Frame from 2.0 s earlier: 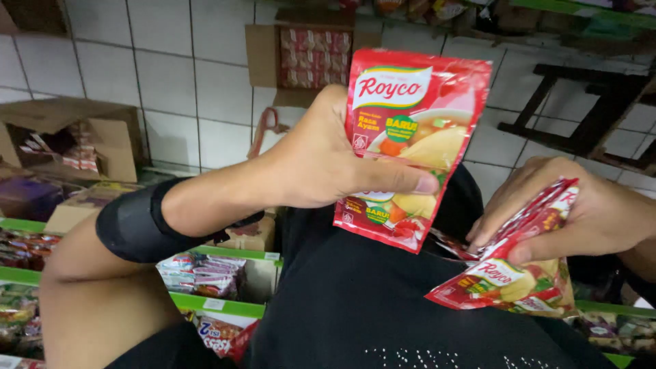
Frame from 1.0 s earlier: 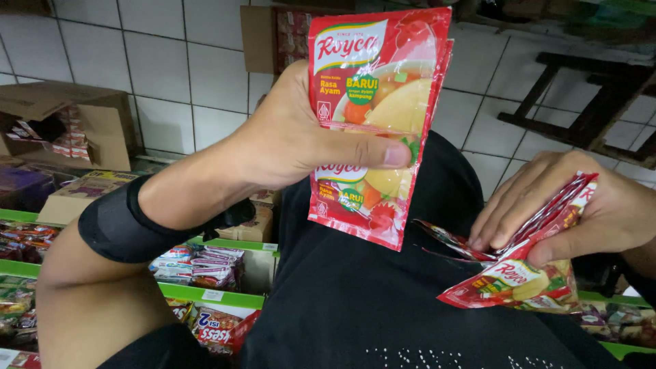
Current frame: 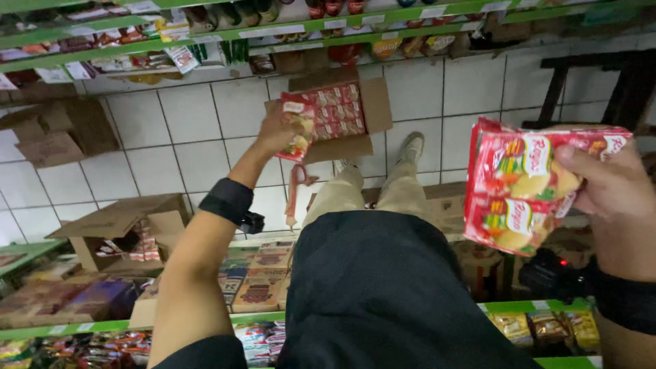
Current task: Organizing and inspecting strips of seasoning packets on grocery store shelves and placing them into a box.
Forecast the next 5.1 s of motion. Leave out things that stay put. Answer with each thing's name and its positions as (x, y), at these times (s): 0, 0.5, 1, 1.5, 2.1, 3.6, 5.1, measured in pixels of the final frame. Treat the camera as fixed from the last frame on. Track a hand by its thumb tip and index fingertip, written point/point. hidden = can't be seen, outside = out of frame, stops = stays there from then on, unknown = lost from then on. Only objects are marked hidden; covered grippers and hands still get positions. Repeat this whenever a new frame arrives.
red Royco seasoning packet strip: (296, 126) (327, 116) hidden hidden hidden hidden hidden
red Royco seasoning packet strip: (502, 187) (469, 152) (461, 125) (473, 79) (487, 12) (583, 60) (500, 195)
red Royco seasoning packet strip: (548, 184) (511, 161) (516, 142) (542, 101) (575, 1) outside (547, 188)
left hand: (303, 128)/(294, 104) (336, 111)/(331, 88) (452, 138)/(452, 93) (492, 89)/(494, 52) (510, 11)/outside (590, 50)/(601, 21) (522, 210)/(514, 192)
right hand: (555, 156)/(537, 146) (521, 118)/(513, 114) (530, 85)/(518, 73) (584, 37)/(562, 23) outside outside (528, 199)/(519, 196)

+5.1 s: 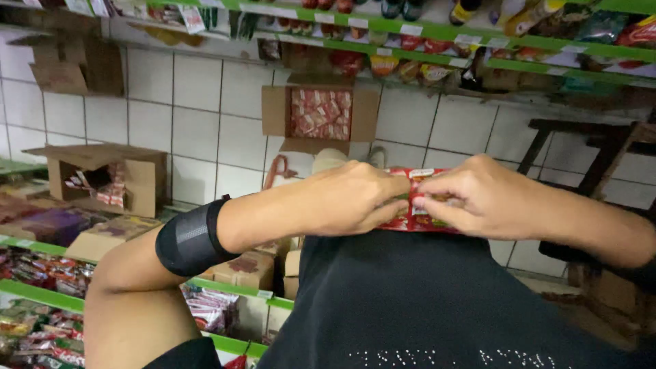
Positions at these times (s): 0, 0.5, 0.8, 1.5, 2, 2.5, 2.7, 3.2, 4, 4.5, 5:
red Royco seasoning packet strip: (395, 199) (378, 191) (373, 188) (384, 192) (377, 191) (381, 193) (377, 194) (376, 178) (375, 119) (360, 78) (345, 30)
red Royco seasoning packet strip: (433, 199) (422, 195) (419, 192) (425, 195) (421, 193) (422, 198) (428, 198) (425, 183) (445, 125) (424, 67) (394, 60)
left hand: (402, 212)/(403, 197) (393, 229)/(393, 216) (389, 231)/(386, 223) (401, 232)/(395, 206) (396, 223)/(386, 213) (398, 216)/(394, 200) (390, 218)/(394, 195) (391, 217)/(393, 198) (399, 106)/(399, 93) (357, 12)/(370, 20) (368, 30)/(367, 18)
right hand: (418, 207)/(417, 205) (422, 232)/(416, 227) (422, 232)/(419, 227) (414, 230)/(402, 221) (412, 224)/(405, 219) (411, 230)/(415, 202) (407, 225)/(427, 211) (421, 218)/(418, 205) (557, 77)/(430, 93) (406, 71)/(402, 68) (382, 39)/(381, 25)

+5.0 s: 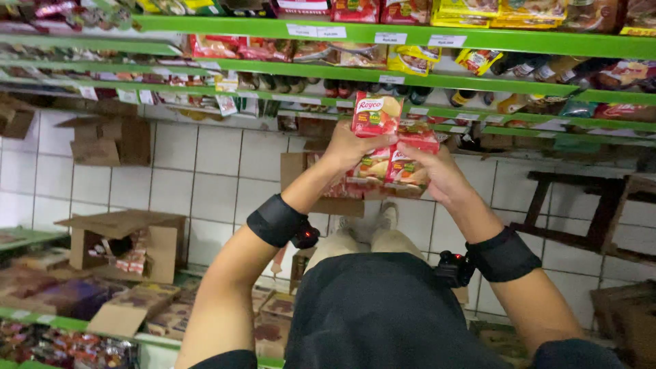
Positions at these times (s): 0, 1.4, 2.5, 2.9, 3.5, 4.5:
red Royco seasoning packet strip: (373, 138) (374, 120) (371, 121) (370, 116) (367, 118) (374, 122)
red Royco seasoning packet strip: (413, 159) (415, 132) (415, 126) (416, 117) (416, 121) (418, 130)
left hand: (392, 139)/(389, 129) (393, 117)/(391, 107) (390, 112)/(388, 103) (388, 98)/(387, 99) (383, 96)/(384, 90) (394, 122)/(391, 109)
right hand: (403, 146)/(400, 134) (402, 125)/(407, 123) (402, 114)/(406, 102) (402, 102)/(408, 90) (414, 97)/(414, 89) (406, 125)/(405, 108)

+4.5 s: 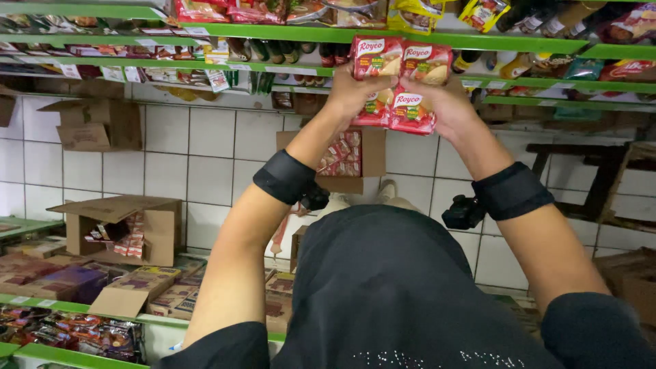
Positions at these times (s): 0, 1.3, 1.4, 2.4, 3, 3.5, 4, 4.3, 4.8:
red Royco seasoning packet strip: (374, 80) (369, 94) (369, 96) (372, 93) (364, 85) (352, 81) (335, 108) (334, 126) (339, 139)
red Royco seasoning packet strip: (420, 87) (415, 90) (414, 92) (417, 86) (426, 71) (440, 69) (455, 74) (467, 76) (467, 111)
left hand: (395, 80)/(392, 66) (385, 94)/(385, 86) (386, 92)/(385, 87) (386, 86)/(381, 86) (379, 70)/(375, 72) (367, 68)/(364, 66) (348, 102)/(345, 99) (348, 133)/(341, 124) (343, 153)/(336, 131)
right hand: (407, 80)/(406, 64) (399, 93)/(401, 79) (398, 91)/(402, 79) (397, 89)/(401, 76) (404, 73)/(410, 65) (419, 69)/(427, 60) (483, 90)/(466, 94) (493, 106)/(476, 109) (460, 121)/(458, 110)

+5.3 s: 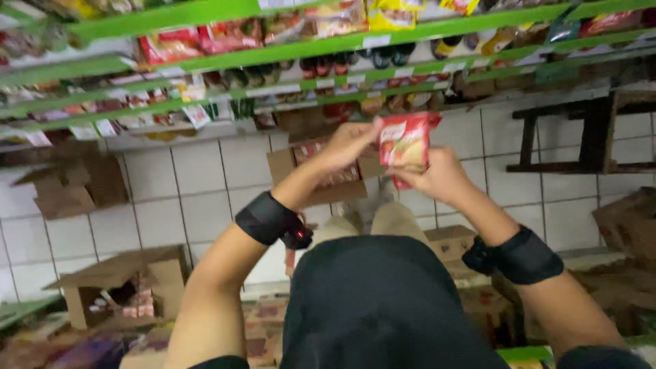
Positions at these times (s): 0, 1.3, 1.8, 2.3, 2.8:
red Royco seasoning packet strip: (406, 144) (477, 147) (610, 110) (646, 137) (642, 127)
left hand: (379, 130)/(385, 139) (486, 123)/(484, 130) (598, 90)/(602, 79) outside outside
right hand: (393, 169)/(398, 153) (497, 178)/(488, 165) (603, 161)/(607, 146) outside/(641, 147) (614, 173)/(612, 155)

